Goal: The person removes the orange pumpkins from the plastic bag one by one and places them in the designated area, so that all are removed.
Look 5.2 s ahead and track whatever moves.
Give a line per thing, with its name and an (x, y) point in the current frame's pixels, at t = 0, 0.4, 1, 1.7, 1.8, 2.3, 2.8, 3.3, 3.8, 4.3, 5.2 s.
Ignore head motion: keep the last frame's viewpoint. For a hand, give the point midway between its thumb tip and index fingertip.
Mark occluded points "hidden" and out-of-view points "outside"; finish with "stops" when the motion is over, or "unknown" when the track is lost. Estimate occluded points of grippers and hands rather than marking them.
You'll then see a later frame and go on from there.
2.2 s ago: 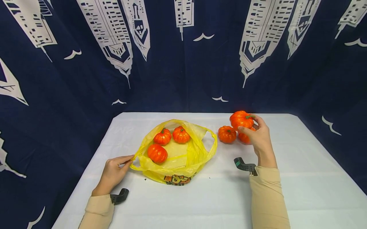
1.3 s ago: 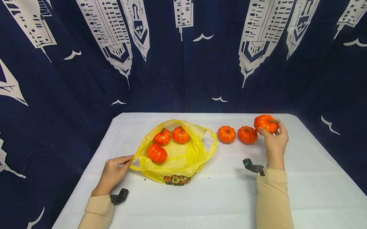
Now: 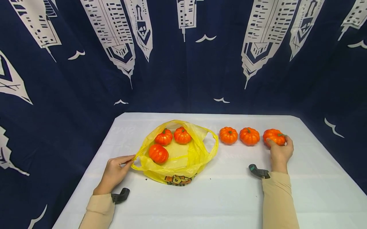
right hand: (283, 137) (282, 139) (284, 139) (273, 123) (267, 121) (230, 125) (204, 132) (181, 140) (172, 145) (166, 149) (160, 152)

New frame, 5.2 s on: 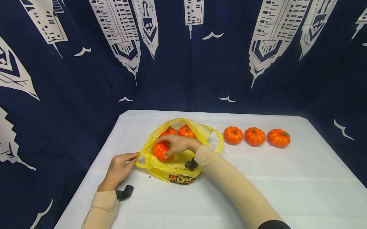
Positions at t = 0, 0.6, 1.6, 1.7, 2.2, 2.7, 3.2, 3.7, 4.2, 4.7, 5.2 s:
small orange pumpkin: (163, 151) (164, 152) (178, 142) (180, 140) (189, 135) (205, 137) (219, 135) (228, 137) (233, 141) (237, 147) (238, 151)
right hand: (165, 150) (165, 151) (180, 138) (183, 137) (195, 133) (212, 135) (226, 133) (235, 134) (242, 140) (245, 147) (246, 151)

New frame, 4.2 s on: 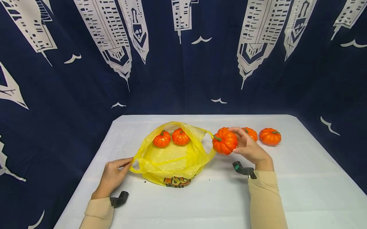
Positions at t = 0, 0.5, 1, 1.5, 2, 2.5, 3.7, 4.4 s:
small orange pumpkin: (225, 141) (229, 147) (230, 151) (229, 154) stops
right hand: (233, 140) (237, 146) (238, 150) (236, 153) (236, 153) (238, 154) (239, 155) (240, 140)

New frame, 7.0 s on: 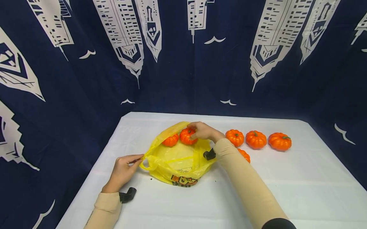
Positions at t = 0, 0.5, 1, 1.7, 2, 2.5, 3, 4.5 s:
small orange pumpkin: (189, 137) (188, 138) (187, 140) (185, 144) (184, 146) (182, 150) (182, 152) (187, 150)
right hand: (192, 133) (192, 136) (191, 138) (189, 143) (188, 145) (187, 150) (188, 152) (194, 148)

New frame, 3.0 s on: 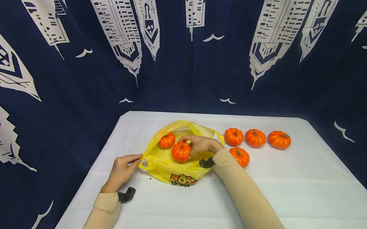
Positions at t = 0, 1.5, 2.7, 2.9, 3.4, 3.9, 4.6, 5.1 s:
small orange pumpkin: (181, 151) (187, 149) (196, 149) (199, 149) (209, 147) (220, 145) (234, 144) (243, 143)
right hand: (187, 151) (193, 147) (203, 148) (206, 147) (216, 146) (227, 145) (242, 143) (252, 141)

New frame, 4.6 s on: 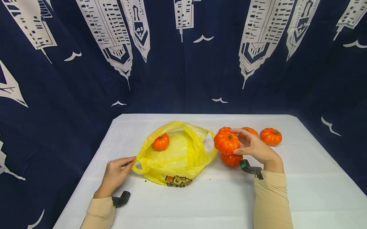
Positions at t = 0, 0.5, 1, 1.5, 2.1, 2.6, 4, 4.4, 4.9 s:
small orange pumpkin: (227, 142) (235, 142) (243, 141) (252, 143) (256, 147) (256, 152) stops
right hand: (234, 141) (244, 139) (252, 139) (260, 140) (265, 145) (265, 149) stops

